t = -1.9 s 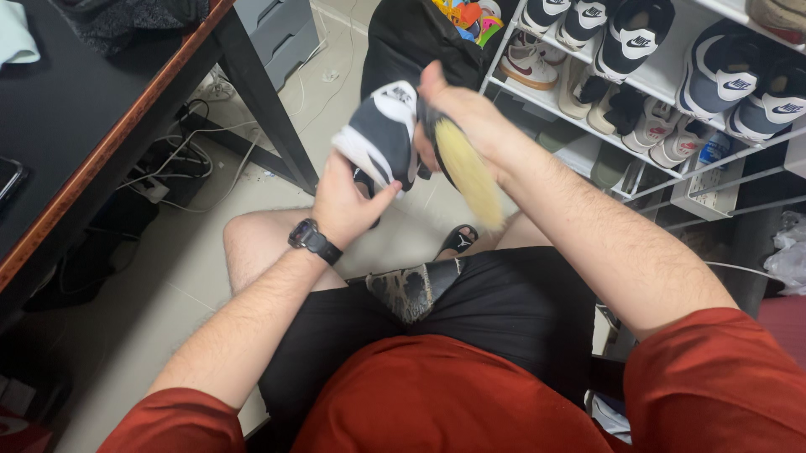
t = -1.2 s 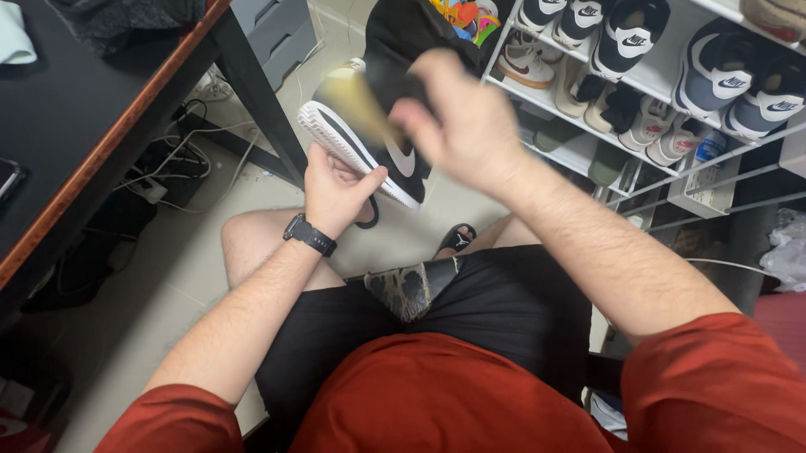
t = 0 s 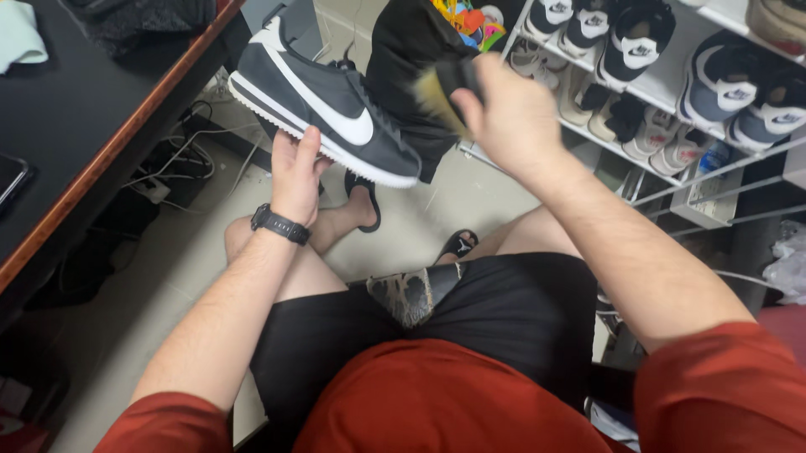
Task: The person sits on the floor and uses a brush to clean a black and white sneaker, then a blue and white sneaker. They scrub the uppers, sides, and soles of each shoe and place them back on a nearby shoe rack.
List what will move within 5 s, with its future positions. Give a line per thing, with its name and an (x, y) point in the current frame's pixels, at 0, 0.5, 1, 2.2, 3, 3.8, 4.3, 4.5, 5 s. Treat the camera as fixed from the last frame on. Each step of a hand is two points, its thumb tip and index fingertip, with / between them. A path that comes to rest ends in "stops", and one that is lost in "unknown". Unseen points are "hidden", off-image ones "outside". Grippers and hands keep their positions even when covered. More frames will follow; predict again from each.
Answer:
dark sneaker with white swoosh: (325, 111) (320, 133) (348, 136) (387, 142) (338, 140) (327, 136) (335, 151) (337, 151) (330, 145)
black brush with yellow bristles: (448, 93) (398, 127) (402, 120) (467, 101) (416, 96) (380, 165) (416, 92) (403, 108) (399, 124)
left hand: (312, 129)/(311, 112) (281, 132)/(313, 120) (322, 135)/(325, 131) (367, 170)/(348, 119) (300, 130)/(330, 127) (278, 131)/(318, 119) (281, 128)/(331, 116) (282, 125)/(337, 116) (280, 126)/(330, 116)
right hand: (449, 102)/(473, 78) (411, 131)/(433, 100) (416, 113)/(443, 96) (481, 76)/(501, 44) (420, 102)/(445, 77) (403, 147)/(415, 113) (424, 85)/(441, 53) (426, 107)/(446, 78) (411, 118)/(426, 82)

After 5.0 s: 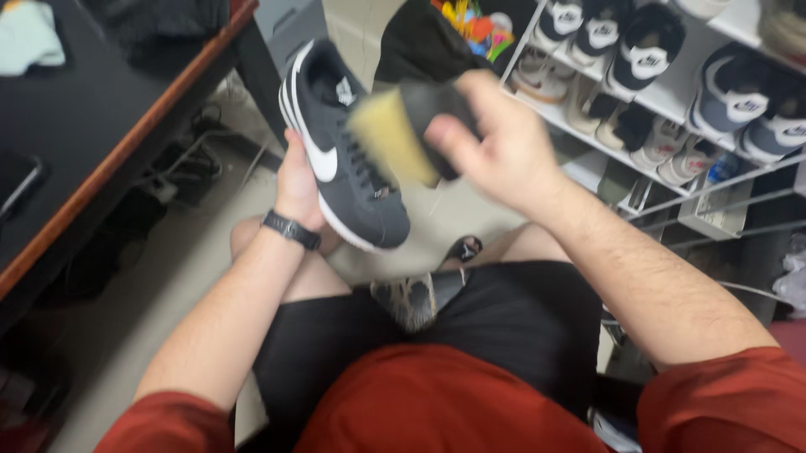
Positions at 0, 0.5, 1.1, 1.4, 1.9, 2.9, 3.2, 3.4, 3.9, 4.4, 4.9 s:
dark sneaker with white swoosh: (340, 148) (336, 143) (330, 141) (346, 165) (373, 190) (401, 171) (406, 165) (406, 165) (393, 147) (333, 140) (320, 138)
black brush with yellow bristles: (411, 131) (419, 148) (402, 205) (401, 207) (479, 74) (492, 84) (504, 101) (481, 112) (467, 61) (384, 219) (430, 145)
left hand: (291, 129)/(341, 120) (285, 125)/(336, 118) (284, 125)/(331, 116) (334, 144)/(361, 145) (357, 162)/(389, 165) (375, 176)/(366, 146) (385, 181)/(369, 143) (383, 183)/(370, 143) (357, 155)/(352, 135) (289, 134)/(321, 124) (265, 142)/(300, 133)
right hand: (423, 125)/(438, 90) (438, 166)/(456, 145) (433, 198)/(437, 161) (437, 195)/(433, 158) (490, 66)/(512, 32) (504, 65)/(521, 39) (509, 82)/(530, 69) (496, 85)/(516, 56) (469, 74)/(486, 42) (413, 227)/(412, 213) (425, 177)/(440, 161)

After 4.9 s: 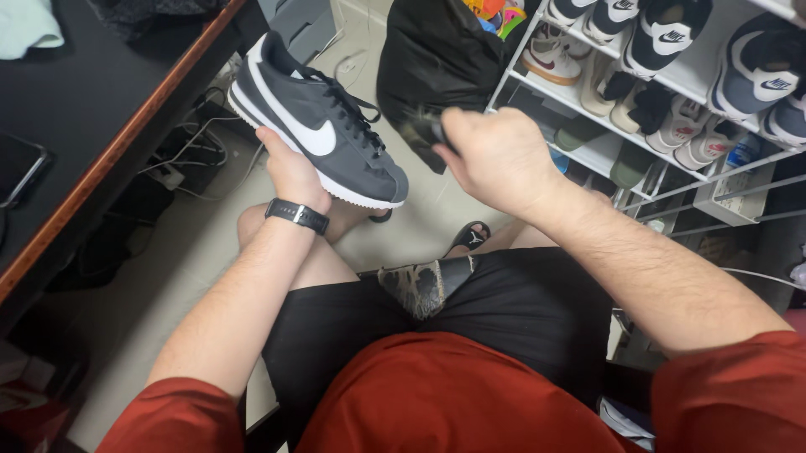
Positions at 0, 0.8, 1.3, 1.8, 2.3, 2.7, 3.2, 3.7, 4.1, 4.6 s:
dark sneaker with white swoosh: (317, 126) (332, 129) (333, 127) (352, 129) (376, 145) (352, 125) (349, 134) (359, 156) (339, 166) (330, 186)
black brush with yellow bristles: (428, 130) (387, 150) (421, 104) (390, 143) (428, 67) (386, 145) (444, 65) (398, 133) (410, 94) (442, 78)
left hand: (260, 132)/(296, 122) (282, 128)/(321, 116) (286, 127)/(315, 112) (327, 130)/(336, 130) (362, 141)/(346, 127) (320, 124)/(349, 123) (298, 122)/(337, 114) (309, 117)/(359, 113) (329, 124)/(370, 133) (358, 148)/(382, 175)
right hand: (425, 163)/(439, 146) (414, 127)/(439, 101) (412, 100)/(439, 80) (413, 113)/(441, 92) (444, 64)/(466, 45) (412, 119)/(430, 83) (440, 85)/(466, 69) (441, 108)/(458, 78) (436, 86)/(454, 44) (466, 61)/(473, 25)

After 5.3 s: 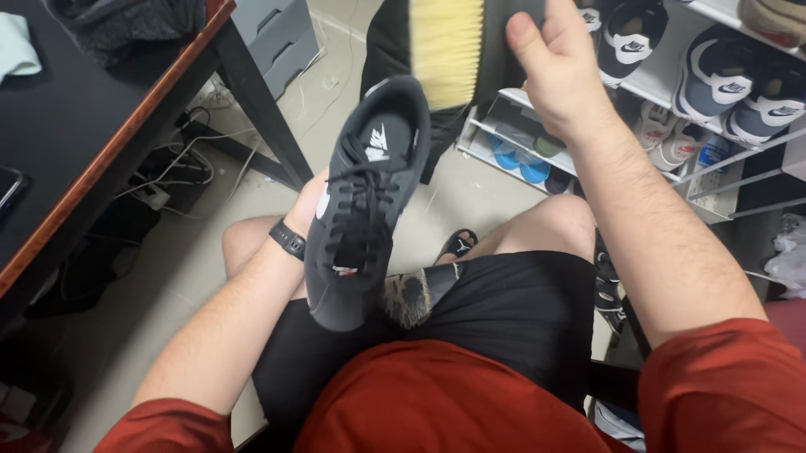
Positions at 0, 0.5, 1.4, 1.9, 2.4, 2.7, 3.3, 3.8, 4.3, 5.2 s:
dark sneaker with white swoosh: (365, 201) (346, 147) (322, 135) (328, 146) (358, 162) (361, 167) (361, 161) (326, 169) (333, 188) (390, 183)
black brush with yellow bristles: (476, 45) (414, 148) (389, 166) (417, 120) (393, 179) (387, 172) (388, 163) (387, 106) (427, 100) (423, 118)
left hand: (358, 165)/(387, 172) (294, 125)/(346, 120) (275, 123)/(312, 110) (303, 123)/(337, 126) (321, 129)/(367, 131) (318, 130)/(370, 135) (313, 128)/(364, 132) (331, 136)/(366, 147) (356, 154)/(388, 173) (352, 150)/(360, 153)
right hand: (499, 59)/(504, 29) (424, 145)/(441, 115) (428, 142)/(435, 106) (433, 127)/(440, 100) (425, 134)/(434, 97) (419, 141)/(427, 102) (418, 160)/(420, 113) (410, 112)/(428, 71) (446, 97)/(457, 55) (453, 76)/(476, 42)

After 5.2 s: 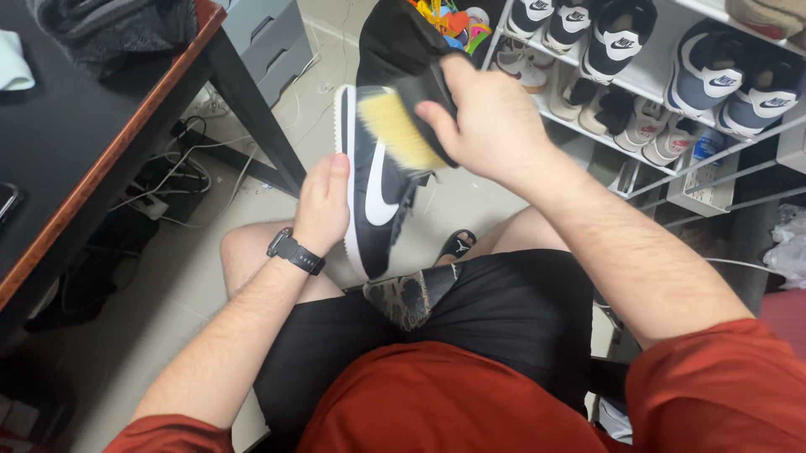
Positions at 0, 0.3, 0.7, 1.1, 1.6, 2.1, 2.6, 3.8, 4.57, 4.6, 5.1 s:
dark sneaker with white swoosh: (380, 186) (377, 176) (354, 160) (333, 145) (331, 138) (352, 155) (370, 158) (333, 116) (328, 120) (328, 119) (345, 129)
black brush with yellow bristles: (409, 121) (413, 121) (371, 156) (362, 222) (380, 135) (384, 139) (387, 173) (448, 53) (369, 207) (370, 189) (371, 175)
left hand: (341, 154)/(349, 157) (353, 159)/(345, 150) (328, 145)/(327, 146) (297, 131)/(308, 135) (295, 133)/(318, 141) (320, 140)/(331, 146) (354, 151)/(338, 147) (339, 159)/(281, 116) (323, 151)/(278, 121) (320, 150)/(279, 121) (334, 149)/(303, 124)
right hand: (438, 78)/(459, 42) (444, 89)/(468, 66) (387, 173)/(402, 149) (379, 216)/(386, 195) (394, 147)/(415, 127) (393, 174)/(396, 157) (410, 189)/(418, 178) (465, 97)/(469, 85) (408, 203)/(411, 200) (408, 197)/(414, 194) (399, 188)/(406, 186)

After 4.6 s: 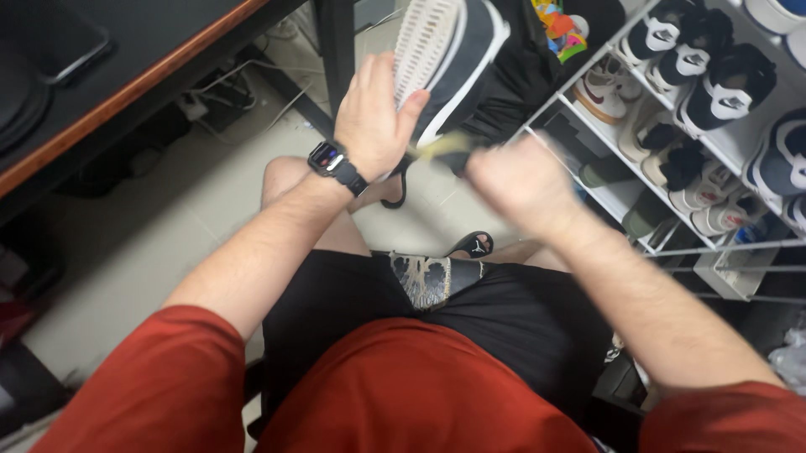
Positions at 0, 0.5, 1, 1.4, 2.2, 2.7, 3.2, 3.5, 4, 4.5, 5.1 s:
dark sneaker with white swoosh: (443, 65) (452, 83) (416, 68) (409, 64) (428, 79) (433, 98) (435, 105) (436, 98) (436, 91) (462, 89) (440, 39)
black brush with yellow bristles: (451, 151) (469, 134) (449, 125) (475, 103) (524, 68) (467, 90) (566, 54) (565, 45) (509, 105) (609, 126) (536, 119)
left hand: (422, 94)/(396, 50) (435, 98)/(413, 63) (395, 63)/(393, 63) (382, 52)/(396, 72) (406, 79)/(397, 63) (417, 103)/(407, 81) (421, 115)/(405, 82) (421, 106)/(404, 69) (417, 84)/(412, 88) (443, 78)/(450, 90) (441, 80)/(410, 48)
right hand: (484, 173)/(493, 171) (490, 157)/(499, 158) (469, 169)/(488, 161) (496, 132)/(520, 118) (523, 93)/(549, 98) (494, 95)/(526, 82) (592, 24)/(598, 16) (579, 27)/(588, 30) (529, 101)/(553, 110) (622, 138)/(598, 123) (543, 144)/(569, 132)

